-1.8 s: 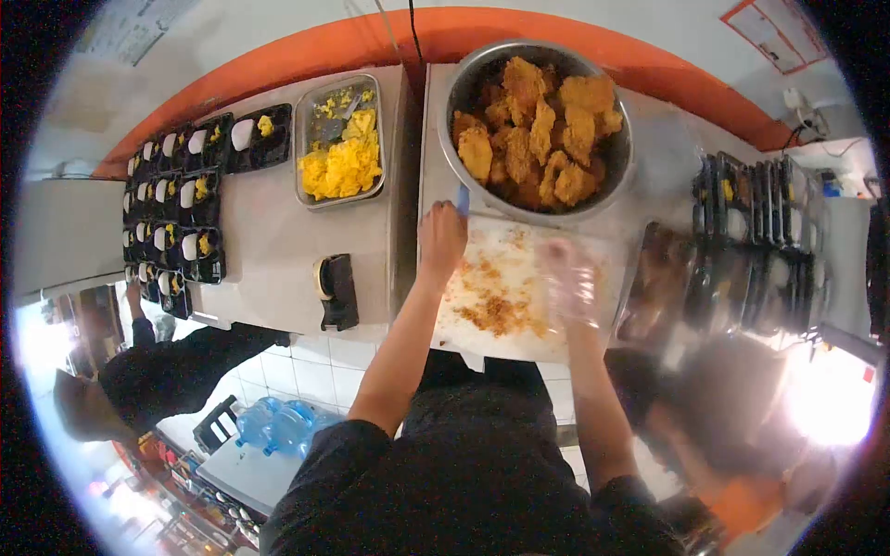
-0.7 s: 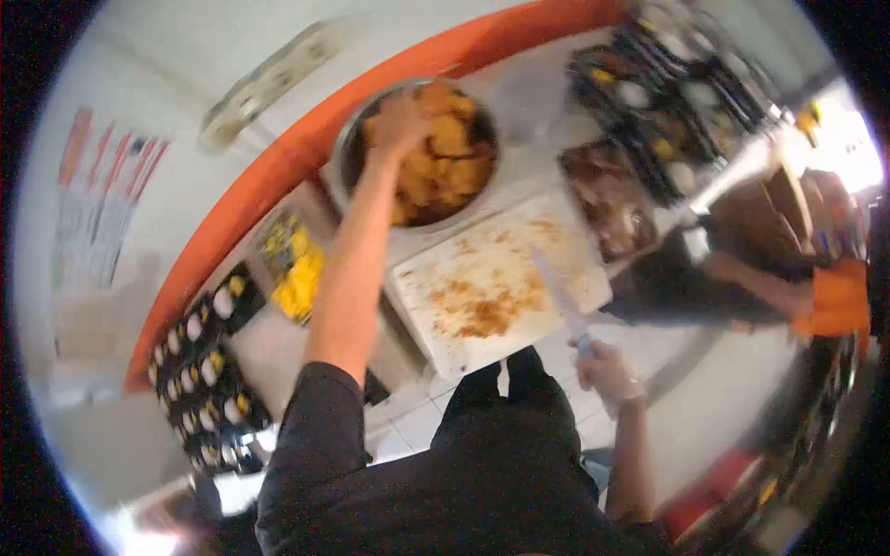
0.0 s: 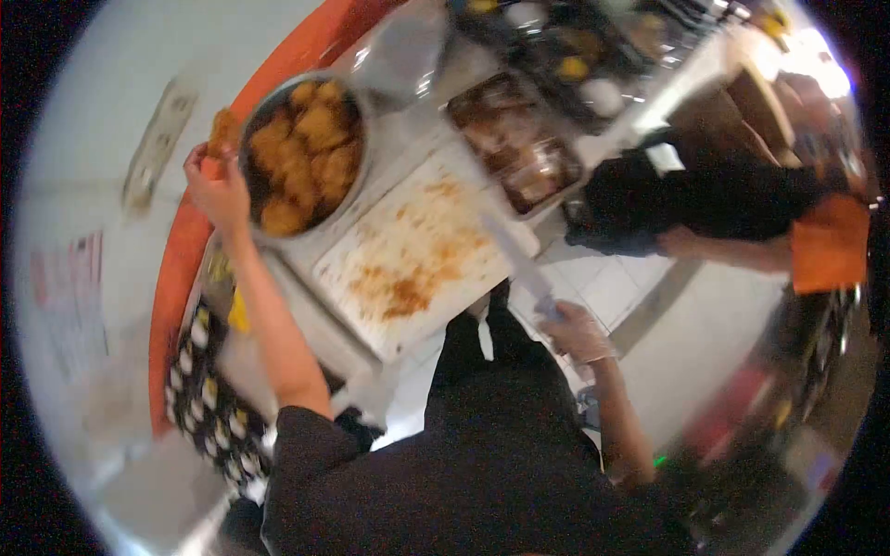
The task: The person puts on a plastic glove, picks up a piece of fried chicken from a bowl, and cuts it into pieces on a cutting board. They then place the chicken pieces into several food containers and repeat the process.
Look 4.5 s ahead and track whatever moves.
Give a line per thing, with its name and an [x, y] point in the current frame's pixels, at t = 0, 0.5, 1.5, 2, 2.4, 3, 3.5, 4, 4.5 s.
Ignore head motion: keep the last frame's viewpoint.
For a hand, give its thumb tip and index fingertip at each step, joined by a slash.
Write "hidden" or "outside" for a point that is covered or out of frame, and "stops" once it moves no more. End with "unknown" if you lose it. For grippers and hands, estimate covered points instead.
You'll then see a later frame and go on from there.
blue-handled kitchen knife: [520, 264] [485, 261] [427, 275] [442, 283] [449, 270] [422, 280] [419, 269] [413, 281] [407, 277]
fried chicken cutlet: [221, 136] [417, 271] stops
left hand: [232, 143]/[204, 145] [378, 275]/[355, 255] [414, 391]/[417, 382] [432, 401]/[435, 396] [412, 387]/[412, 378] [392, 247]/[385, 249] [391, 248]/[385, 246] [387, 249]/[382, 252] [379, 251]/[375, 253]
right hand: [537, 322]/[538, 314] [507, 312]/[510, 305] [444, 311]/[459, 311] [464, 305]/[478, 308] [478, 303]/[481, 296] [450, 321]/[451, 310] [442, 312]/[447, 305] [434, 323]/[439, 315] [430, 321]/[432, 312]

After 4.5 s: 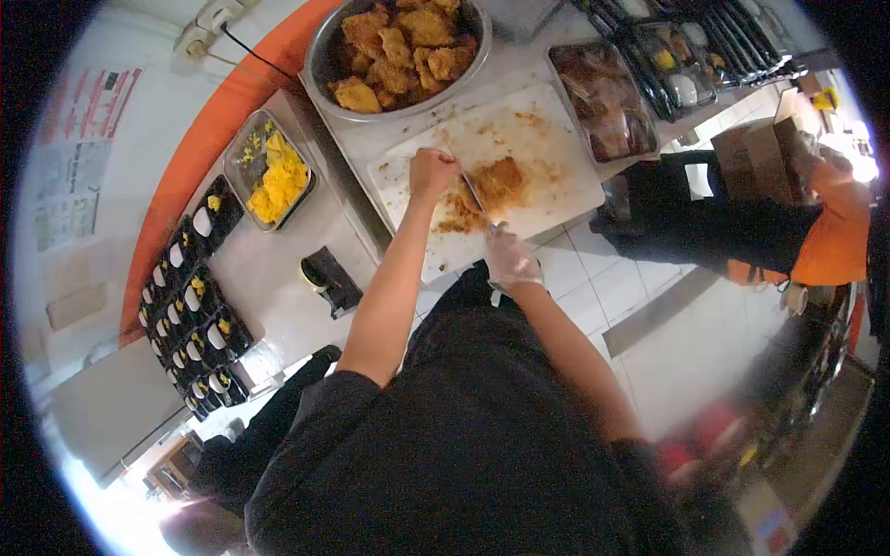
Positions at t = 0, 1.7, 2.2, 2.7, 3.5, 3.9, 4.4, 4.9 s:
blue-handled kitchen knife: [474, 195] [540, 140] stops
fried chicken cutlet: [494, 183] [469, 191] [488, 170] [238, 207] [220, 213] stops
fried chicken cutlet: hidden hidden hidden hidden hidden [315, 72] [428, 22] [547, 139]
left hand: [458, 158]/[450, 160] [431, 312]/[428, 301] [357, 368]/[357, 360] [332, 398]/[334, 394] [341, 408]/[347, 404] [344, 378]/[352, 377] [388, 311]/[393, 313] [424, 282]/[421, 280]
right hand: [496, 239]/[498, 232] [452, 203]/[464, 160] [472, 180]/[483, 152] [218, 228]/[209, 213] [205, 233]/[195, 217] [329, 77]/[338, 71] [424, 48]/[428, 40] [544, 151]/[534, 145]

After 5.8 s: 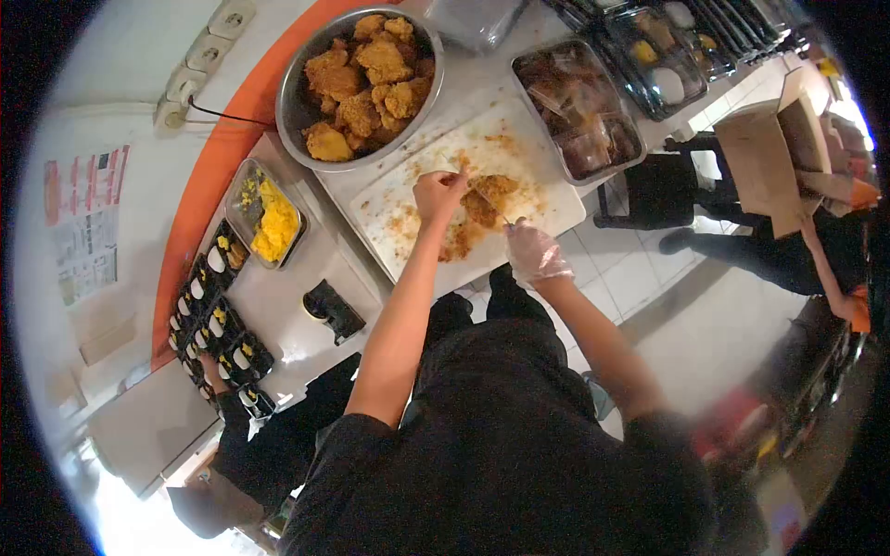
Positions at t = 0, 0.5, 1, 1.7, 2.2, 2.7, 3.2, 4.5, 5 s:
blue-handled kitchen knife: [489, 207] [485, 215] [482, 218] [498, 187] [502, 145] [504, 157] stops
fried chicken cutlet: [488, 199] [488, 199] [488, 199] [488, 199] [488, 199] [444, 202] [264, 270] [211, 287] [211, 287]
left hand: [462, 173]/[456, 180] [467, 183]/[458, 191] [462, 185]/[453, 195] [481, 149]/[470, 158] [450, 169]/[454, 174] [406, 362]/[403, 352] [413, 408]/[415, 399] [403, 410]/[413, 402] [431, 381]/[436, 375]
right hand: [513, 238]/[518, 232] [508, 235]/[520, 241] [505, 246]/[509, 243] [527, 215]/[527, 208] [535, 180]/[539, 171] [477, 203]/[461, 187] [278, 272]/[269, 256] [207, 223]/[205, 220] [372, 64]/[377, 54]

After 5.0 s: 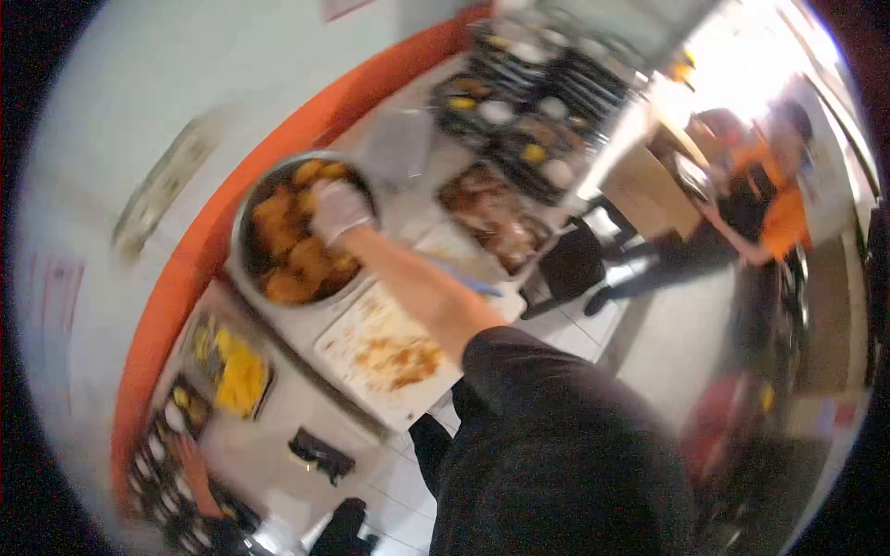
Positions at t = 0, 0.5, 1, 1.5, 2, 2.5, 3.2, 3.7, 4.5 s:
blue-handled kitchen knife: [459, 275] [459, 275] [430, 271] [432, 326] [420, 321] [419, 332] [436, 317] [441, 304] [439, 258]
fried chicken cutlet: [323, 199] [412, 334] [427, 323] stops
left hand: [432, 492]/[433, 486] [415, 433]/[408, 424] [416, 349]/[402, 337] [405, 304]/[402, 317] [393, 298]/[389, 309] [393, 310]/[389, 320] [408, 290]/[403, 302] [410, 276]/[408, 288] [410, 438]/[405, 431]
right hand: [329, 201]/[331, 191] [428, 338]/[406, 333] [479, 298]/[480, 293] [469, 345]/[466, 340] [445, 336]/[458, 334] [461, 358]/[454, 347] [460, 333]/[468, 332] [462, 320]/[474, 315] [421, 362]/[414, 332]

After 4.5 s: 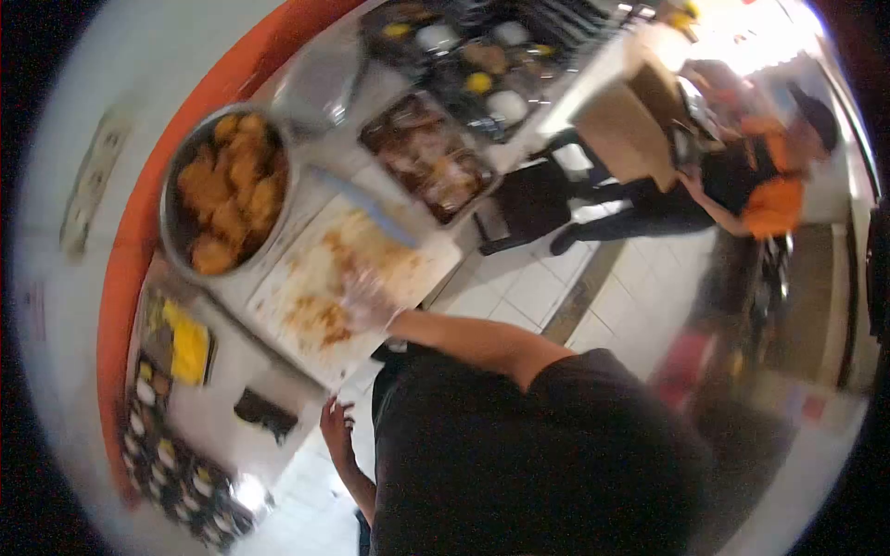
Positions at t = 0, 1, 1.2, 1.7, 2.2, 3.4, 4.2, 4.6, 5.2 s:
blue-handled kitchen knife: [364, 206] [364, 206] [364, 206] [364, 206] [364, 206] [364, 206] [364, 206] [350, 197] [345, 292]
fried chicken cutlet: [352, 274] [344, 264] [201, 385] [178, 463] [181, 460] [184, 453] stops
fried chicken cutlet: hidden hidden hidden hidden hidden hidden [324, 262] [338, 278] [338, 278]
left hand: [338, 399]/[337, 391] [313, 471]/[312, 465] [330, 478]/[331, 474] [375, 509]/[381, 505] [338, 503]/[342, 497] [355, 487]/[363, 478] [352, 420]/[344, 410] [329, 315]/[308, 297] [298, 279]/[303, 288]
right hand: [347, 320]/[340, 287] [323, 288]/[323, 268] [195, 411]/[188, 394] [181, 473]/[167, 461] [187, 474]/[172, 461] [193, 380]/[190, 374] [326, 259]/[307, 260] [380, 238]/[379, 224] [369, 304]/[390, 300]

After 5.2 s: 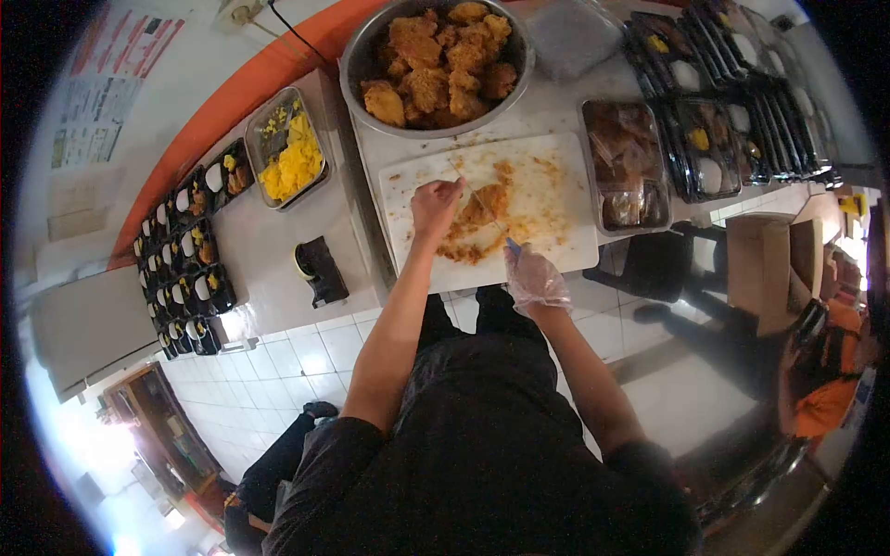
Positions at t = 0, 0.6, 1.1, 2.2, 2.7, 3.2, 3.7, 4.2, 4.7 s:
blue-handled kitchen knife: [494, 222] [481, 211] [472, 223] [504, 209] [530, 176] [532, 166] [532, 166] hidden hidden
fried chicken cutlet: [481, 210] [481, 210] [481, 210] [481, 210] [481, 210] [481, 210] [476, 210] [522, 193] [257, 248]
left hand: [460, 179]/[454, 190] [460, 174]/[453, 178] [455, 185]/[447, 190] [490, 161]/[479, 171] [517, 241]/[512, 220] [566, 255]/[566, 246] [447, 321]/[449, 295] [339, 338]/[336, 317] [242, 344]/[239, 334]
right hand: [509, 249]/[526, 258] [501, 246]/[516, 250] [489, 260]/[507, 263] [518, 235]/[530, 242] [547, 218]/[551, 207] [566, 165]/[571, 139] [452, 228]/[460, 192] [497, 197]/[501, 180] [221, 274]/[222, 260]

